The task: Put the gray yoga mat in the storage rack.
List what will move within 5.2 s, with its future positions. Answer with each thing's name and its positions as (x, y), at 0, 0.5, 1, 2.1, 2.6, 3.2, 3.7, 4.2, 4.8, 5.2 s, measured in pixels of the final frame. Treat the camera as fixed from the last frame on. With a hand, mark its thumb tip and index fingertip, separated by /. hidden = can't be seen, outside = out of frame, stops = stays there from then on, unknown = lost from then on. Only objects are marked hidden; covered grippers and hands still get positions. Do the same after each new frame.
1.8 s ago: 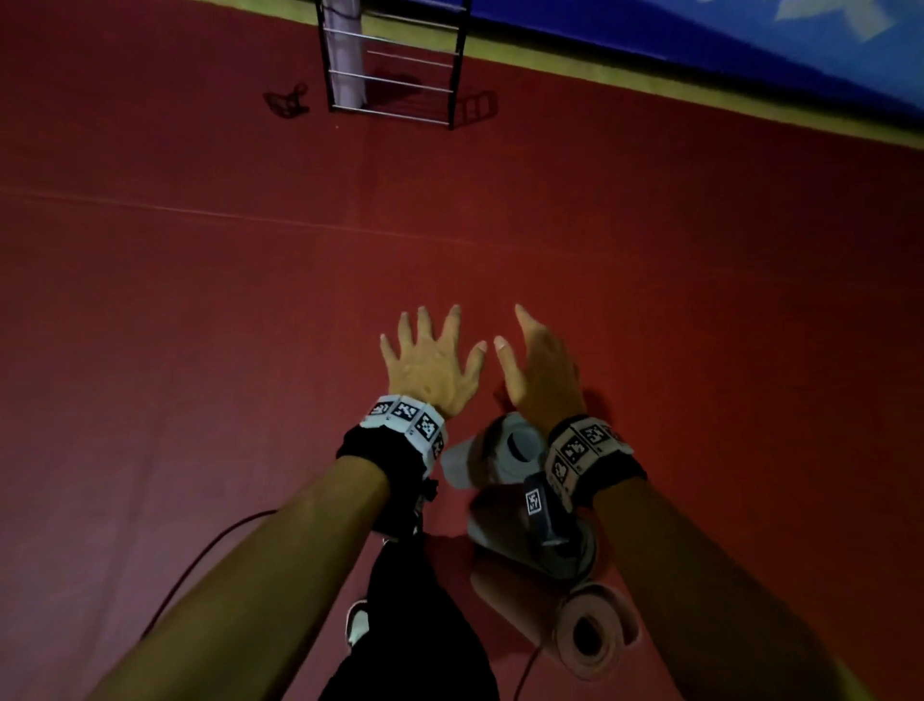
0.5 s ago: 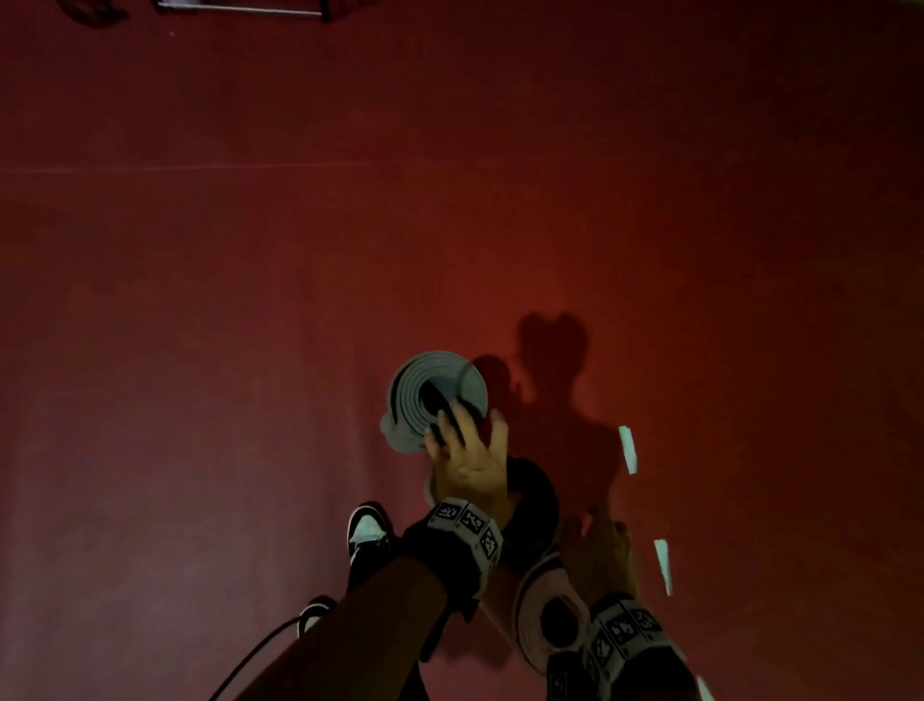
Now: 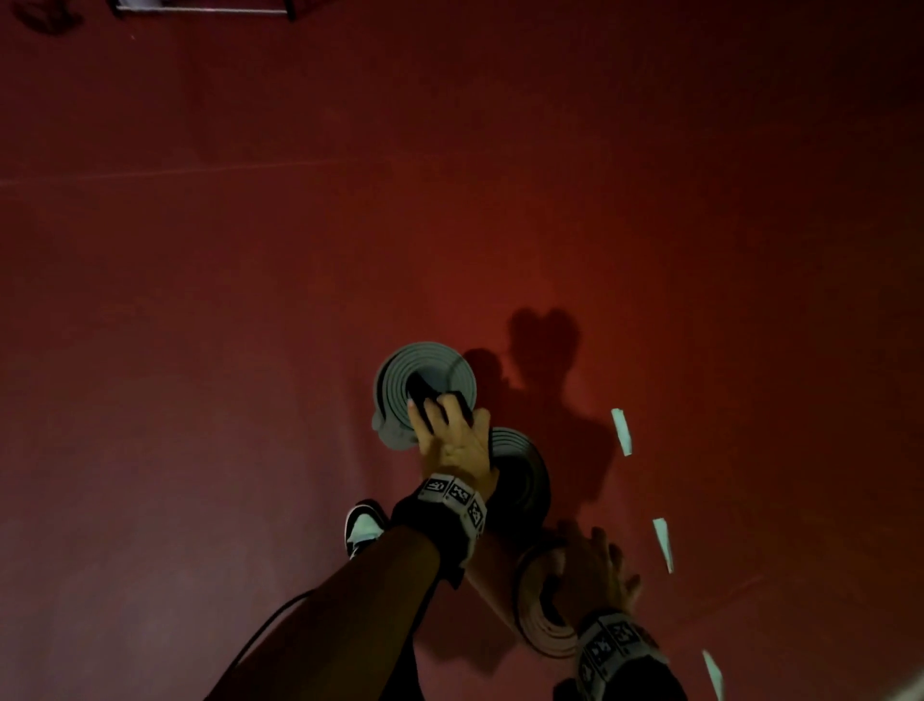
gray rolled yoga mat: (422, 396) (415, 405) (366, 403) outside outside outside outside outside outside outside
gray rolled yoga mat: (508, 480) (506, 479) (460, 486) outside outside outside outside outside outside outside
pink rolled yoga mat: (531, 593) (520, 579) (512, 552) outside outside outside outside outside outside outside
left hand: (495, 459)/(470, 420) (475, 458)/(459, 433) (419, 431)/(416, 418) outside outside outside outside outside outside outside
right hand: (554, 558)/(561, 517) (542, 533)/(538, 521) (530, 501)/(522, 477) outside outside outside outside outside outside outside

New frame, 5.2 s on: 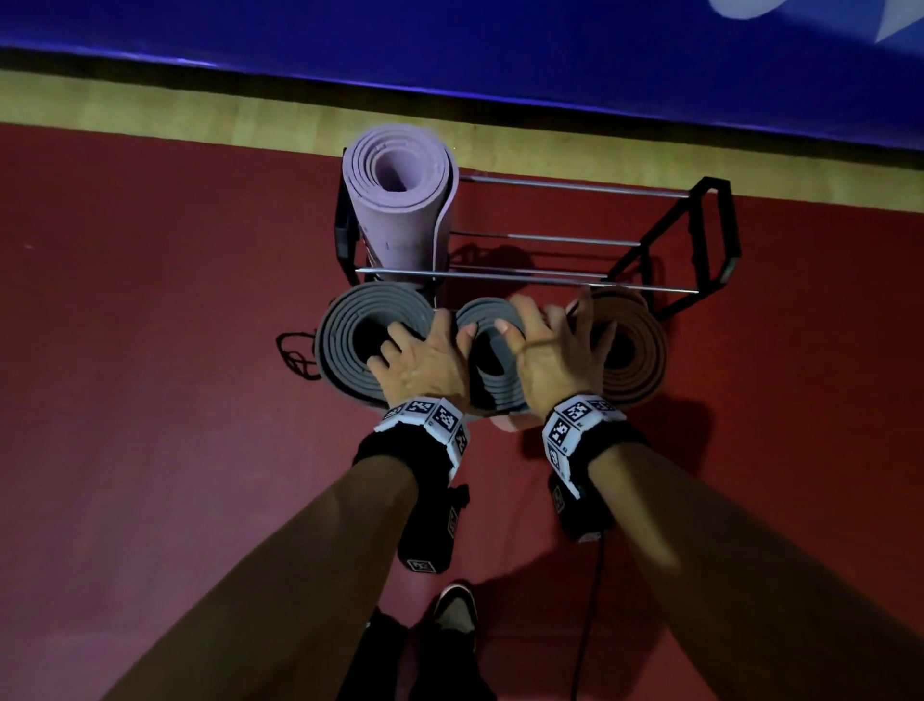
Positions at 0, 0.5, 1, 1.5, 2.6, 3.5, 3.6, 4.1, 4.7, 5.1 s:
gray rolled yoga mat: (372, 344) (369, 340) (374, 391) stops
gray rolled yoga mat: (491, 356) (495, 351) (430, 493) stops
black elastic loop: (297, 356) (297, 356) (297, 356) (297, 356) (297, 356) (247, 317) (241, 307) (231, 244) (296, 219) (356, 287)
left hand: (468, 326)/(443, 330) (461, 318)/(434, 313) (442, 324)/(414, 267) (187, 352)/(158, 292) (278, 385)/(263, 367) (236, 340)/(238, 338) (240, 329)/(234, 333) (236, 250)/(218, 240) (251, 247)/(258, 232) (333, 303)/(328, 306)
right hand: (501, 323)/(513, 304) (516, 317)/(524, 290) (465, 319)/(484, 268) (190, 329)/(228, 263) (299, 378)/(307, 362) (249, 344)/(253, 341) (237, 336)/(243, 332) (217, 276)/(213, 249) (290, 219)/(269, 203) (379, 321)/(365, 300)

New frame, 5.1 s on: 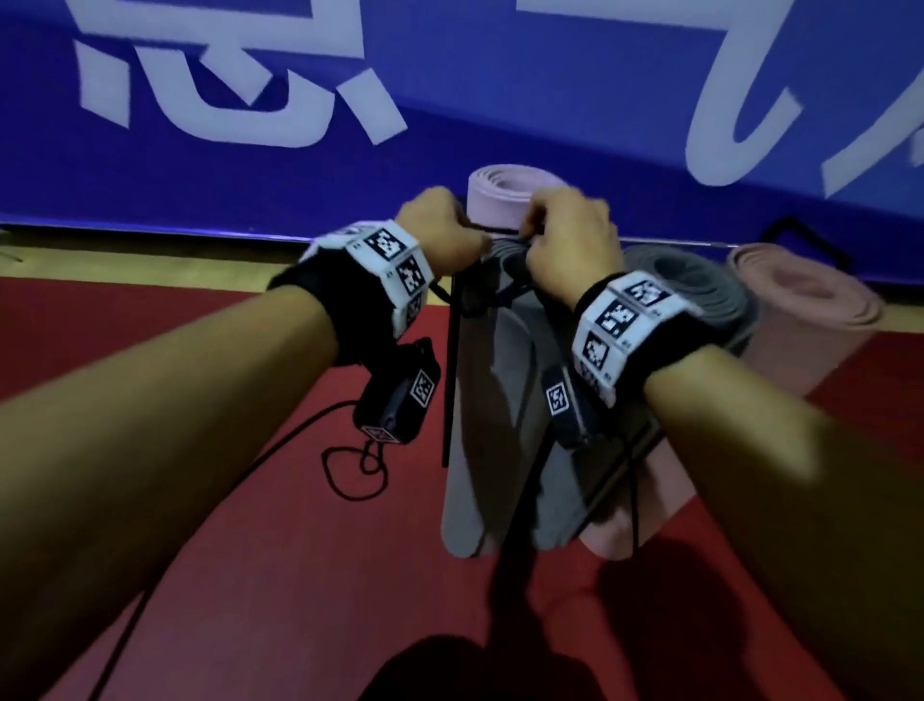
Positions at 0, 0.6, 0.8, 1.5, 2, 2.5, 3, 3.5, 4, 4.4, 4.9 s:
gray rolled yoga mat: (491, 397) (491, 397) (491, 397) (405, 466) (385, 463) stops
black elastic loop: (488, 260) (525, 275) (514, 274) (388, 325) (389, 331) (377, 324) (381, 325) (390, 324) (397, 332) (382, 326) (381, 409)
left hand: (487, 233)/(475, 249) (513, 261)/(497, 263) (494, 261)/(479, 267) (403, 251)/(370, 313) (314, 294)/(326, 314) (284, 320)/(292, 360) (261, 338)/(289, 332) (318, 339)/(325, 313) (329, 351)/(333, 323) (258, 362)/(287, 353) (309, 357)/(313, 362)
right hand: (543, 239)/(523, 228) (549, 261)/(549, 234) (537, 265)/(533, 237) (463, 285)/(441, 289) (467, 291)/(454, 318) (456, 284)/(467, 328) (444, 309)/(454, 344) (445, 316)/(441, 323) (476, 336)/(476, 329) (467, 336)/(459, 337) (460, 357)/(465, 360)

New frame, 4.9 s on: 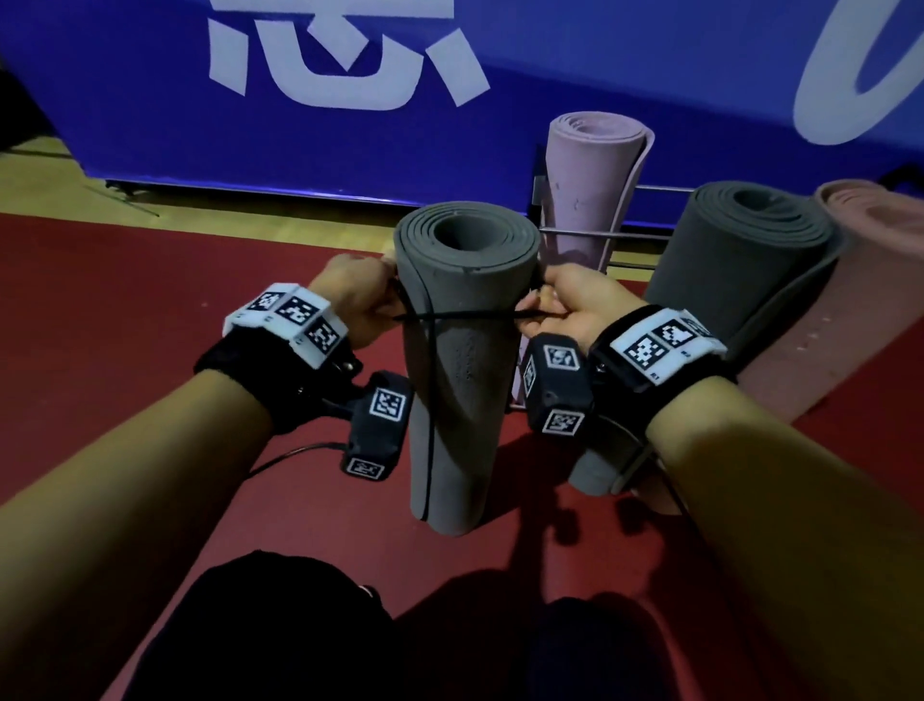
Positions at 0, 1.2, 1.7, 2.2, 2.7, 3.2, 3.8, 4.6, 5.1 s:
gray rolled yoga mat: (459, 361) (459, 361) (459, 361) (423, 341) (262, 266) (216, 290) (254, 290) stops
black elastic loop: (462, 315) (449, 434) (451, 437) (432, 422) (290, 353) (253, 380) (264, 371) stops
left hand: (405, 267)/(410, 268) (392, 387)/(386, 377) (403, 381)/(403, 382) (368, 328)/(393, 333) (222, 272)/(255, 282) (192, 345)/(216, 357) (363, 402)/(345, 378) (427, 448)/(426, 431) (423, 449)/(427, 430)
right hand: (534, 276)/(539, 273) (509, 402)/(504, 390) (506, 412)/(511, 392) (491, 342)/(476, 351) (343, 264)/(329, 288) (311, 307)/(316, 322) (384, 409)/(399, 369) (440, 422)/(459, 389) (437, 434)/(454, 400)

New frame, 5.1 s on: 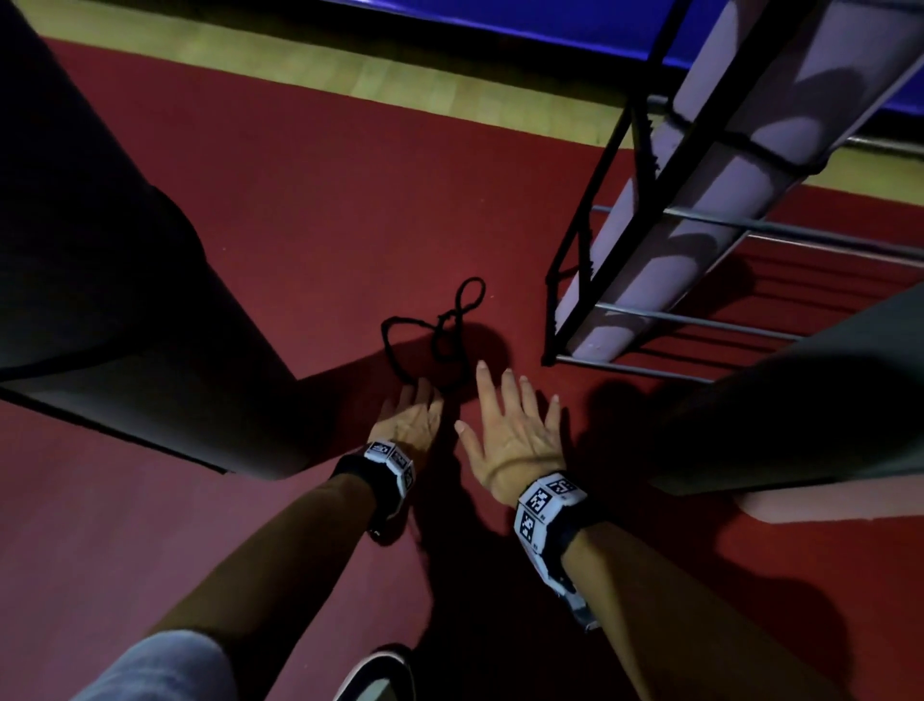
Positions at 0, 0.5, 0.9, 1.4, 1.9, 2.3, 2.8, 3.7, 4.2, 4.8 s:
gray rolled yoga mat: (808, 405) (808, 405) (808, 405) (808, 405) (808, 405) outside outside (898, 434) outside outside
black elastic loop: (419, 351) (402, 402) (490, 508) outside hidden hidden hidden hidden hidden hidden
left hand: (430, 425)/(433, 392) (433, 432)/(435, 415) (480, 437)/(486, 400) (858, 263)/(801, 197) unknown
right hand: (461, 420)/(487, 361) (470, 432)/(486, 368) (499, 440)/(486, 387) (868, 285)/(827, 202) unknown

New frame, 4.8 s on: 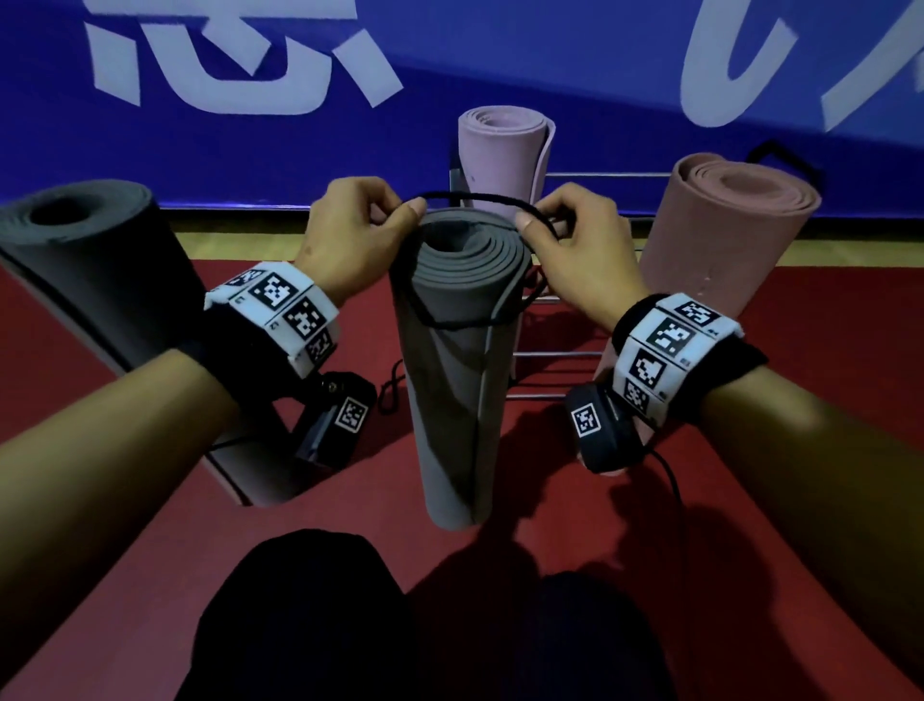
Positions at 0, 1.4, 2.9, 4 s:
gray rolled yoga mat: (459, 369) (459, 369) (459, 369) (460, 342)
black elastic loop: (469, 257) (464, 250) (456, 373) (454, 430)
left hand: (425, 195)/(406, 227) (393, 236)/(404, 239) (393, 329)/(401, 333) (409, 328)/(437, 357)
right hand: (519, 210)/(529, 220) (519, 257)/(511, 251) (527, 331)/(520, 319) (507, 357)/(488, 367)

